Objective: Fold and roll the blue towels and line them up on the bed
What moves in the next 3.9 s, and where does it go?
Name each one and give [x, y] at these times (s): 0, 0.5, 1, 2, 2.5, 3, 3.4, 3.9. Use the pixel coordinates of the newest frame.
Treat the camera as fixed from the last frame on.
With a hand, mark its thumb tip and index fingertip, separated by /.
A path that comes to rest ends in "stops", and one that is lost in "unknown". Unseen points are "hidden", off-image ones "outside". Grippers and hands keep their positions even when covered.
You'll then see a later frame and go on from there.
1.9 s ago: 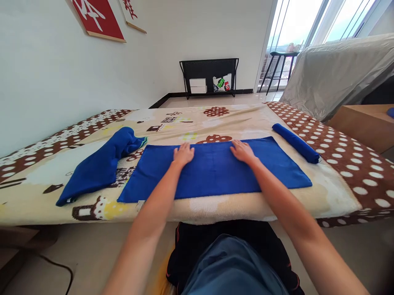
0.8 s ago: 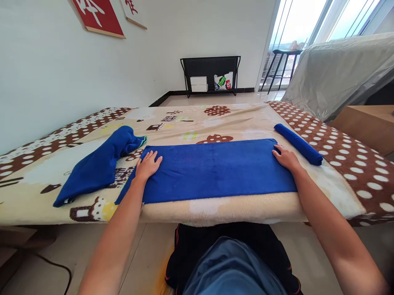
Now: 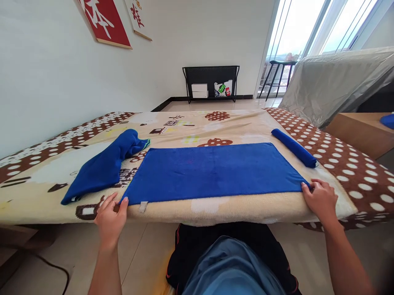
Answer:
right hand: [304, 185]/[309, 189] [309, 185]/[311, 191] [309, 186]/[312, 192] [212, 159]/[213, 152] [269, 156]/[268, 151] [297, 182]/[291, 174] [219, 152]/[215, 148] [247, 147]/[248, 143]

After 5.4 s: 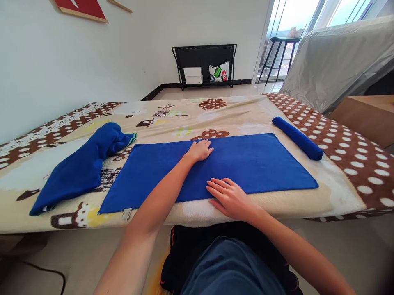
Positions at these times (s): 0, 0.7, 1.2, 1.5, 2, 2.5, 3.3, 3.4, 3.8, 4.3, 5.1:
blue towel: [209, 167] [211, 166] [211, 165] [209, 160] [217, 120] [212, 102] [204, 107] [204, 107] [202, 104] [205, 110] [209, 130]
left hand: [213, 149]/[212, 144] [207, 140]/[207, 139] [204, 132]/[205, 132] [191, 115]/[189, 115] [142, 49]/[134, 52] [107, 18]/[102, 12] [84, 20]/[88, 18] [85, 21]/[88, 19] [89, 28]/[85, 25] [108, 40]/[103, 43] [169, 133]/[166, 133]
right hand: [212, 201]/[206, 190] [213, 190]/[209, 185] [217, 199]/[215, 198] [248, 180]/[239, 172] [316, 41]/[318, 29] outside [303, 1]/[304, 2] [302, 1]/[303, 3] [294, 8]/[298, 15] [288, 24]/[297, 41] [262, 122]/[264, 125]

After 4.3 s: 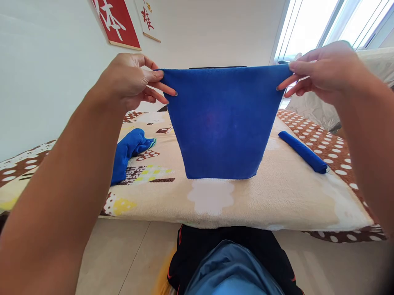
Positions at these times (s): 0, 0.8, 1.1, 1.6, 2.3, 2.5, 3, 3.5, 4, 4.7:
blue towel: [222, 121] [224, 138] [225, 163] [226, 172] stops
left hand: [164, 75]/[160, 77] [190, 138]/[188, 138] [191, 188]/[189, 189] [209, 193]/[204, 195] [227, 185]/[229, 175] [228, 185]/[230, 175] [222, 194]/[221, 180] [203, 209]/[205, 191] [225, 205]/[227, 189] [199, 196]/[203, 183]
right hand: [286, 66]/[293, 76] [267, 134]/[270, 136] [266, 186]/[271, 190] [252, 187]/[255, 191] [231, 188]/[226, 177] [230, 188]/[226, 177] [238, 191]/[233, 182] [255, 207]/[251, 193] [233, 204]/[229, 191] [252, 191]/[245, 182]

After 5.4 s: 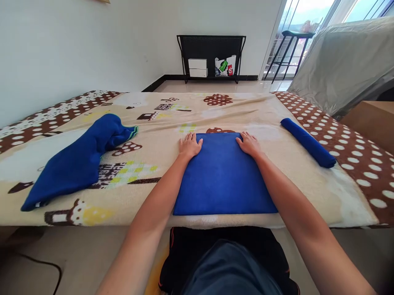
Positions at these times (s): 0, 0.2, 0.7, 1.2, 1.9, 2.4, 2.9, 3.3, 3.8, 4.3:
left hand: [201, 139]/[196, 133] [208, 140]/[206, 133] [203, 140]/[198, 134] [222, 153]/[223, 145] [203, 218]/[212, 200] [180, 219]/[188, 211] [176, 211]/[178, 210] [177, 204]/[177, 206] [176, 206]/[180, 207] [184, 206]/[183, 206]
right hand: [237, 138]/[239, 134] [229, 139]/[229, 134] [239, 139]/[240, 135] [225, 151]/[222, 147] [244, 219]/[232, 202] [275, 212]/[265, 206] [276, 205]/[272, 203] [271, 199]/[276, 202] [273, 203]/[270, 200] [260, 199]/[268, 197]

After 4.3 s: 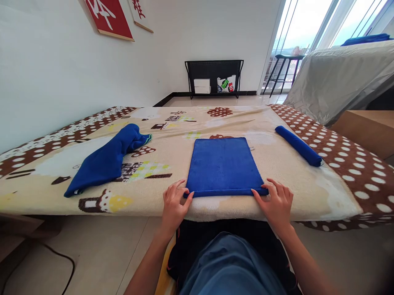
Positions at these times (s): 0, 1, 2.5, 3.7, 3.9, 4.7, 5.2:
left hand: [192, 193]/[190, 194] [223, 211]/[232, 194] [184, 199]/[190, 192] [182, 199]/[185, 200] [183, 196]/[186, 196] [208, 202]/[215, 192] [220, 201]/[225, 187]
right hand: [255, 190]/[262, 188] [238, 205]/[236, 191] [267, 197]/[264, 191] [271, 197]/[268, 198] [267, 193]/[269, 195] [246, 200]/[240, 190] [235, 200]/[230, 186]

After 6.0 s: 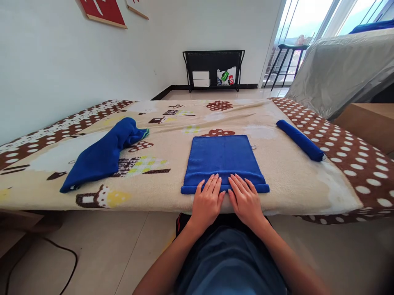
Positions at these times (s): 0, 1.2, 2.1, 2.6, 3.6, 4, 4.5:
left hand: [223, 193]/[224, 179] [185, 189]/[188, 186] [197, 190]/[201, 186] [210, 196]/[216, 187] [218, 189]/[221, 178] [207, 183]/[207, 172] [187, 195]/[194, 186]
right hand: [231, 191]/[228, 178] [265, 187]/[263, 185] [252, 192]/[246, 187] [244, 194]/[236, 185] [234, 186]/[231, 177] [244, 180]/[242, 171] [263, 190]/[259, 185]

